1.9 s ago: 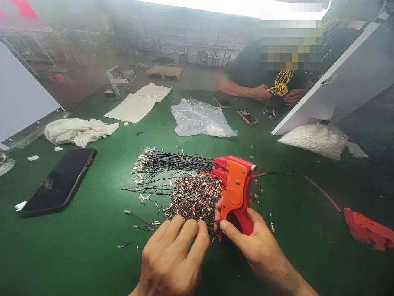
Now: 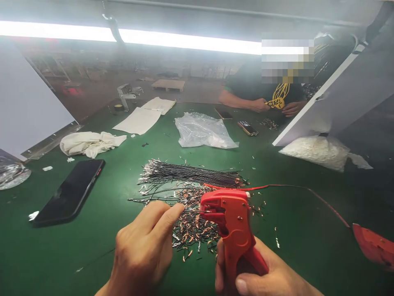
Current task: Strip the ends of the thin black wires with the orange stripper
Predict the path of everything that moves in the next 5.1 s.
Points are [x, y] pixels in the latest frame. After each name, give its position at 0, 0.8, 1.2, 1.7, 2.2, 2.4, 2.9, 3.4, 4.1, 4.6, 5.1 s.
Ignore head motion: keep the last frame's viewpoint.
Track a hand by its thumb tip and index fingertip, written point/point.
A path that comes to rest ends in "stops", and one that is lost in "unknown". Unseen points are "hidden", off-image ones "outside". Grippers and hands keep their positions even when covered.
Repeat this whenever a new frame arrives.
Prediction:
orange and red wire stripper: [237, 234] [234, 228] [234, 238] [234, 238] [234, 238] [239, 235] [228, 241] [218, 240] [222, 236] [226, 241] [218, 235]
few thin black wires: [98, 257] [104, 265] [120, 242] [122, 243] [121, 247] [104, 234] [101, 253] [120, 251] [126, 251] [129, 249] [130, 248]
left hand: [166, 219]/[181, 210] [181, 226]/[188, 219] [180, 224]/[189, 225] [178, 225]/[193, 223] [180, 221]/[190, 218] [173, 221]/[181, 216] [187, 234]/[190, 239] [193, 247]/[197, 259] [193, 247]/[195, 265] [195, 250]/[197, 264] [194, 245]/[197, 259]
right hand: outside/[222, 280] [241, 292]/[220, 266] outside outside/[234, 294] outside outside/[222, 275] [222, 292]/[212, 284] [210, 290]/[201, 280] [207, 269]/[210, 272] [205, 266]/[210, 272] [215, 267]/[212, 283]

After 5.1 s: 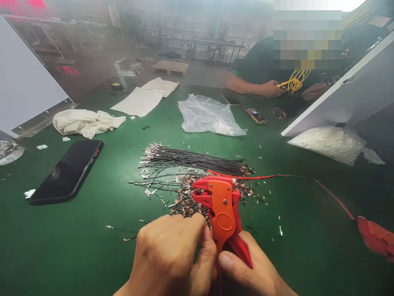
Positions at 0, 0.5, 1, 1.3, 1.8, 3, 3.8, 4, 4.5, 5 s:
orange and red wire stripper: [225, 221] [228, 221] [254, 195] [253, 194] [257, 200] [245, 219] [240, 235] [239, 236] [243, 240] [244, 235]
few thin black wires: [129, 231] [141, 232] [139, 229] [150, 211] [157, 208] [140, 207] [87, 203] [94, 197] [108, 201] hidden
left hand: [199, 230]/[202, 244] [203, 231]/[203, 253] [202, 231]/[210, 237] [206, 226]/[213, 231] [212, 234]/[218, 232] [190, 215]/[203, 213] [169, 201]/[188, 196] [172, 204]/[185, 202] [175, 207]/[187, 212] [184, 203]/[190, 213]
right hand: [223, 254]/[217, 267] [230, 246]/[213, 254] [245, 221]/[230, 211] [238, 230]/[230, 211] [237, 228]/[231, 215] [253, 290]/[226, 264] outside/[223, 280] outside/[222, 281] outside/[231, 272] [237, 280]/[226, 271]

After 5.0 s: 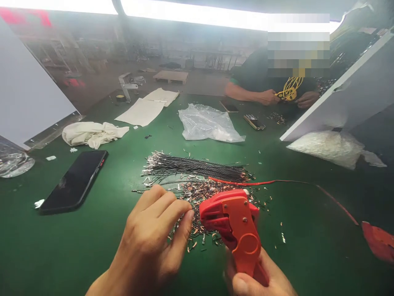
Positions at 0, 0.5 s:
right hand: [238, 287]/[229, 279] [246, 291]/[230, 285]

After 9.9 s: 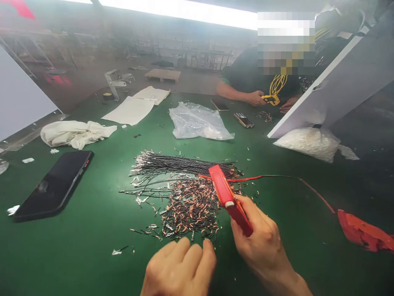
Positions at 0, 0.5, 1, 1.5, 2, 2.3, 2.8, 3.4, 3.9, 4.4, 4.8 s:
orange and red wire stripper: [229, 201] [250, 199] [240, 202] [239, 200] [221, 227] [218, 222] [217, 234] stops
few thin black wires: [148, 234] [140, 234] [145, 217] [111, 204] [85, 222] [113, 230] [122, 235] [120, 238] [117, 249] [115, 252] [110, 256]
left hand: [202, 249]/[207, 247] [194, 240]/[207, 239] [194, 235]/[202, 237] [165, 209]/[171, 210] [149, 221]/[158, 216] [166, 232]/[175, 228] [176, 242]/[187, 240] [178, 239]/[189, 234] [176, 242]/[191, 237] [178, 241]/[191, 237] [175, 239]/[187, 233]
right hand: [238, 214]/[229, 201] [228, 217]/[224, 213] [221, 224]/[218, 224] [224, 226]/[217, 220] [216, 270]/[206, 263] [220, 277]/[204, 271] outside outside outside/[199, 289] outside/[207, 295] outside

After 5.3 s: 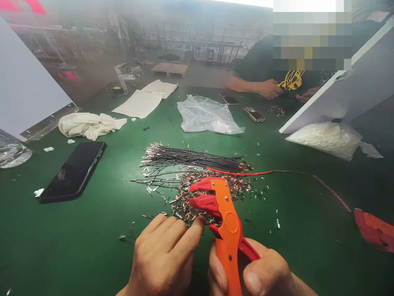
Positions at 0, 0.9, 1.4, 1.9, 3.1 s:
orange and red wire stripper: [230, 223] [226, 205] [232, 202] [224, 211] [233, 206]
few thin black wires: [130, 238] [129, 244] [134, 224] [127, 228] [129, 251]
left hand: [187, 229]/[202, 221] [190, 223]/[198, 219] [184, 224]/[196, 213] [191, 227]/[210, 213] [202, 240]/[208, 219]
right hand: [253, 288]/[220, 285] [231, 224]/[217, 239] [233, 235]/[217, 231] [231, 252]/[214, 243] [239, 271]/[211, 216]

